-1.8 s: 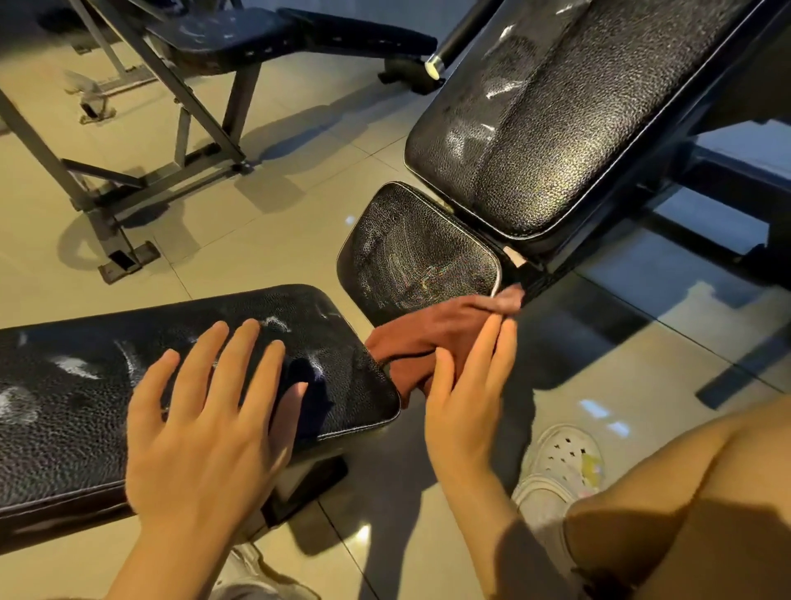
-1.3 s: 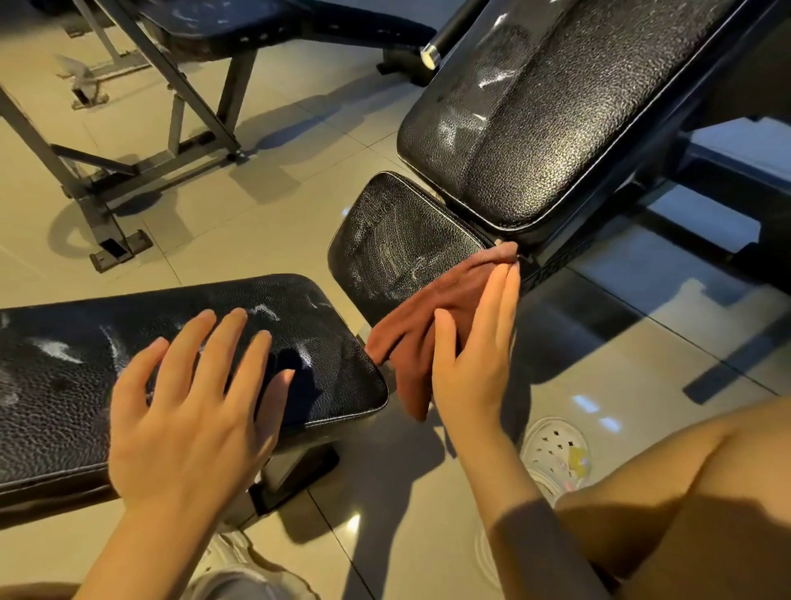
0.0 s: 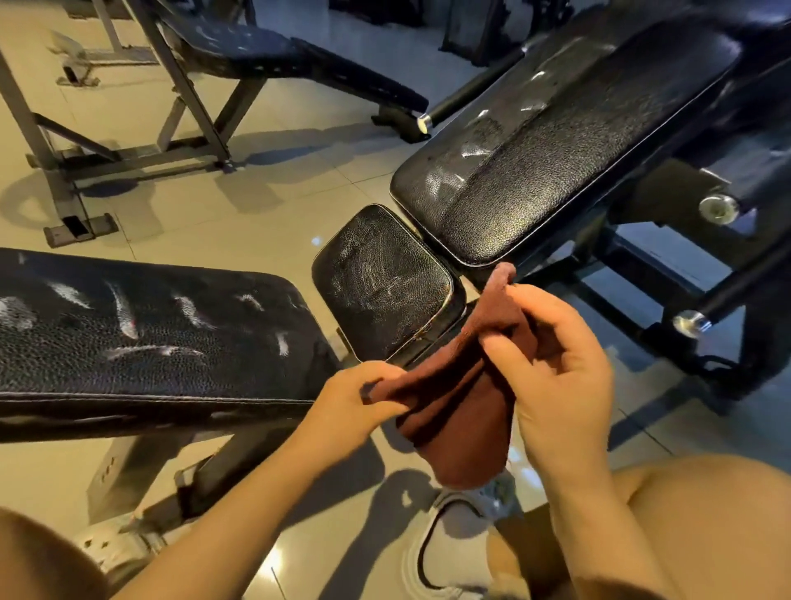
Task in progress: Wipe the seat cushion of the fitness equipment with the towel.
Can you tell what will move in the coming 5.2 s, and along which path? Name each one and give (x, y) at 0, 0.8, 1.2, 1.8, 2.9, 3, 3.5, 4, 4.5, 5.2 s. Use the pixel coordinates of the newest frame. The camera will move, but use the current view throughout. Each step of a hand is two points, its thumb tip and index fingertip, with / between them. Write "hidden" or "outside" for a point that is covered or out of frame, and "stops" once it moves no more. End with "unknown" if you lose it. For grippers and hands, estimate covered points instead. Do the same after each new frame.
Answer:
reddish-brown towel: (460, 390) (419, 291) (406, 307) (393, 278) (412, 313) (409, 322) (405, 314) (395, 293) (379, 294) (376, 287)
left hand: (408, 406)/(409, 377) (399, 260)/(396, 225) (339, 338)/(347, 318) (267, 350)/(248, 323) (267, 346)/(259, 324) (268, 346)/(258, 324) (270, 348)/(258, 322) (274, 341)/(260, 323) (272, 346)/(257, 330) (267, 372)/(252, 346)
right hand: (488, 333)/(505, 289) (402, 320)/(415, 278) (391, 331)/(416, 293) (349, 277)/(359, 231) (404, 293)/(430, 256) (400, 321)/(430, 280) (394, 302)/(422, 259) (331, 275)/(348, 221) (339, 264)/(353, 217) (333, 247)/(347, 204)

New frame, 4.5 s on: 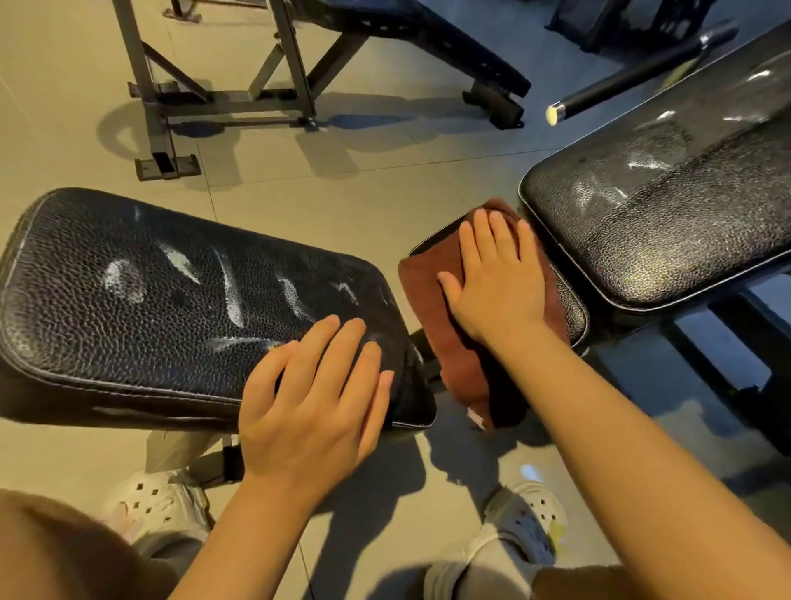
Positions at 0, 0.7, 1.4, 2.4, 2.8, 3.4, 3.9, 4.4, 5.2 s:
reddish-brown towel: (482, 309) (476, 299) (489, 349) (451, 321) (469, 348) (501, 321) (459, 359) (529, 356) (508, 385)
left hand: (379, 361)/(362, 336) (365, 387)/(351, 352) (367, 376)/(358, 346) (369, 383)/(367, 349) (371, 383)/(369, 349) (375, 386)/(375, 350) (374, 384)/(374, 351) (370, 385)/(371, 344) (348, 381)/(364, 337)
right hand: (444, 267)/(470, 214) (440, 244)/(464, 197) (463, 348)/(487, 294) (432, 278)/(444, 229) (464, 349)/(488, 300) (465, 284)/(503, 236) (418, 341)/(415, 290) (531, 340)/(593, 313) (495, 363)/(551, 345)

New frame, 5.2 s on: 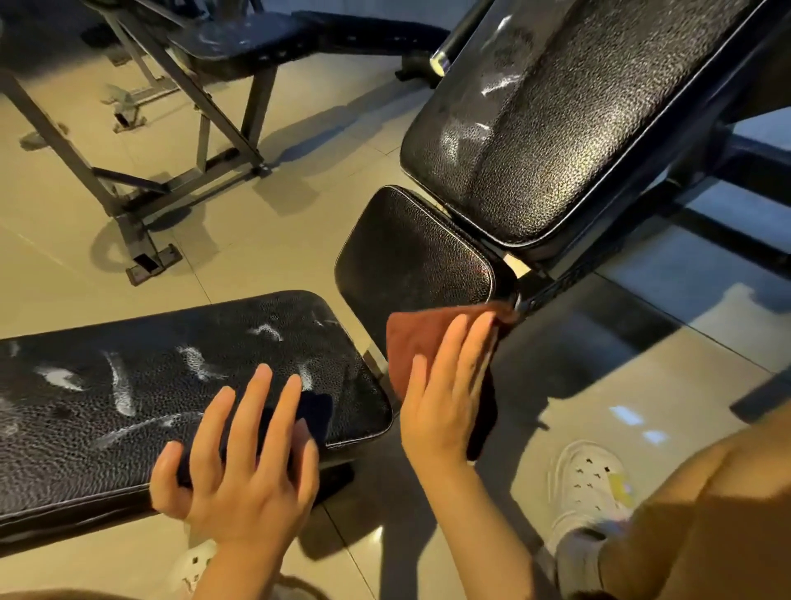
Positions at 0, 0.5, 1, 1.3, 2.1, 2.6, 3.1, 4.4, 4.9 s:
reddish-brown towel: (442, 365) (456, 327) (452, 319) (456, 332) (446, 323) (448, 304) (434, 282) (424, 343) (394, 337)
left hand: (281, 419)/(272, 374) (271, 418)/(256, 392) (286, 419)/(284, 380) (292, 418)/(288, 379) (291, 417)/(281, 379) (291, 419)/(278, 379) (296, 416)/(285, 385) stops
right hand: (425, 347)/(471, 309) (453, 305)/(488, 267) (451, 306)/(482, 259) (460, 332)/(482, 278) (456, 277)/(444, 238) (412, 244)/(402, 208) (434, 272)/(430, 262) (399, 342)/(411, 275) (346, 319)/(339, 266)

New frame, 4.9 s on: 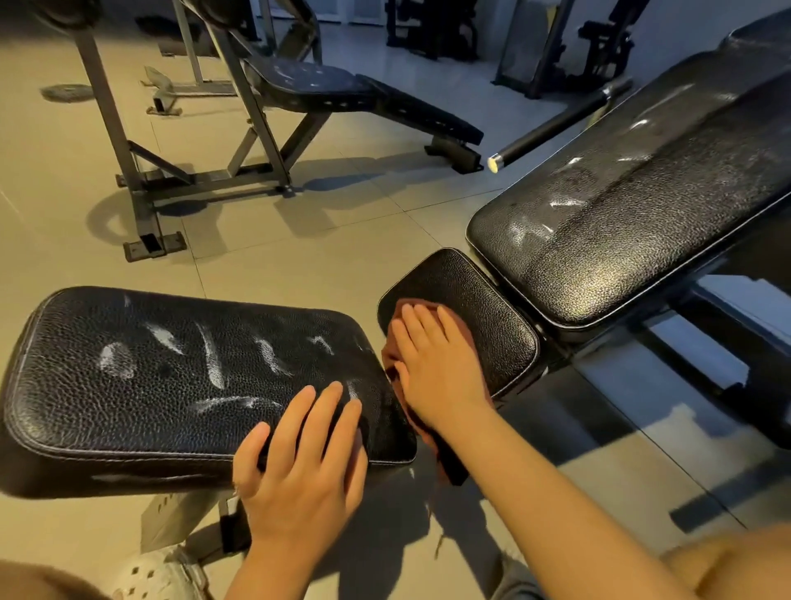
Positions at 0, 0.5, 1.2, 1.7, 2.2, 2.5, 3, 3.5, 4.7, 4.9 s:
reddish-brown towel: (430, 377) (506, 395) (407, 576) (370, 528) (362, 484) (349, 385) (374, 444) (351, 406) (378, 468) (293, 421)
left hand: (351, 427)/(348, 397) (349, 430)/(343, 398) (407, 424)/(415, 421) (422, 437)/(418, 435) (364, 305)/(355, 273) (316, 284)/(302, 252) (377, 361)/(383, 338) (283, 314)/(245, 263) (233, 548)/(214, 496) (151, 502)/(137, 482)
right hand: (392, 351)/(396, 303) (513, 364)/(525, 324) (432, 460)/(408, 432) (441, 482)/(437, 399) (420, 429)/(383, 392) (391, 410)/(411, 398) (411, 430)/(376, 373) (403, 363)/(417, 352) (414, 316)/(415, 316) (295, 360)/(308, 314)

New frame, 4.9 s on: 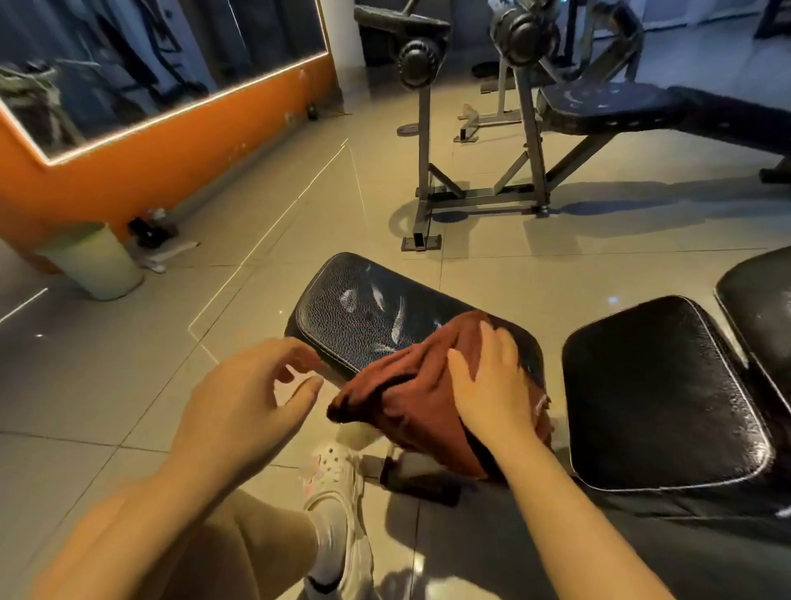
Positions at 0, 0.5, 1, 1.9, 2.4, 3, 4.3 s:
reddish-brown towel: (439, 396) (485, 423) (423, 384) (480, 425) (432, 376) (387, 368) (394, 353)
left hand: (326, 378)/(326, 365) (350, 259)/(359, 240) (342, 257)/(352, 244) (330, 256)/(348, 243) (330, 256)/(347, 246) (322, 251)/(339, 238) (324, 262)/(326, 223)
right hand: (455, 348)/(484, 317) (499, 347)/(524, 331) (408, 359)/(433, 309) (484, 358)/(511, 337) (412, 340)/(427, 298) (361, 316)/(368, 272) (350, 286)/(363, 249)

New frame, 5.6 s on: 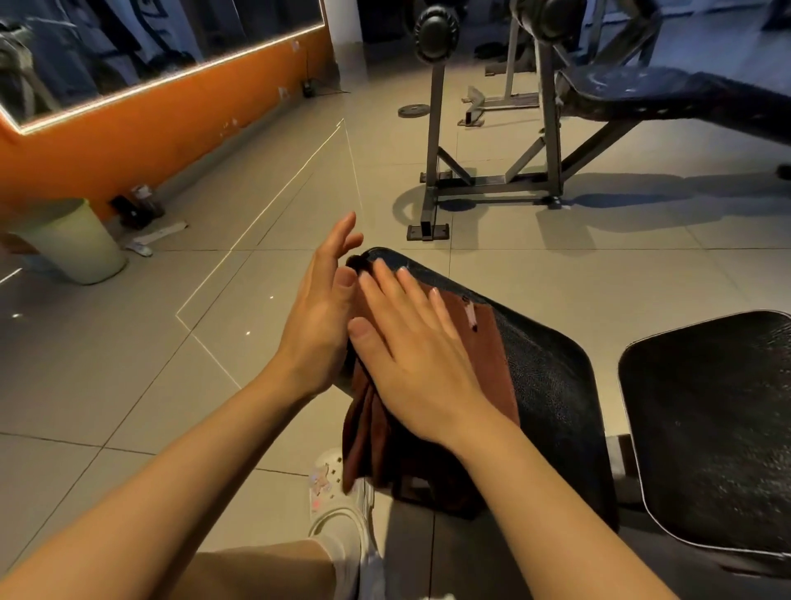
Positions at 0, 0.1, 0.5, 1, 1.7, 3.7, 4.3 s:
reddish-brown towel: (426, 386) (431, 388) (556, 455) (439, 375) (546, 439) (418, 438) (501, 472)
left hand: (355, 256)/(359, 205) (352, 257)/(353, 209) (342, 260)/(356, 212) (349, 260)/(350, 217) (351, 256)/(354, 212) (367, 279)/(406, 248) (359, 269)/(401, 240)
right hand: (353, 321)/(359, 260) (374, 324)/(372, 266) (534, 357)/(547, 323) (395, 298)/(393, 253) (539, 354)/(540, 322) (351, 405)/(415, 315) (482, 475)/(510, 382)

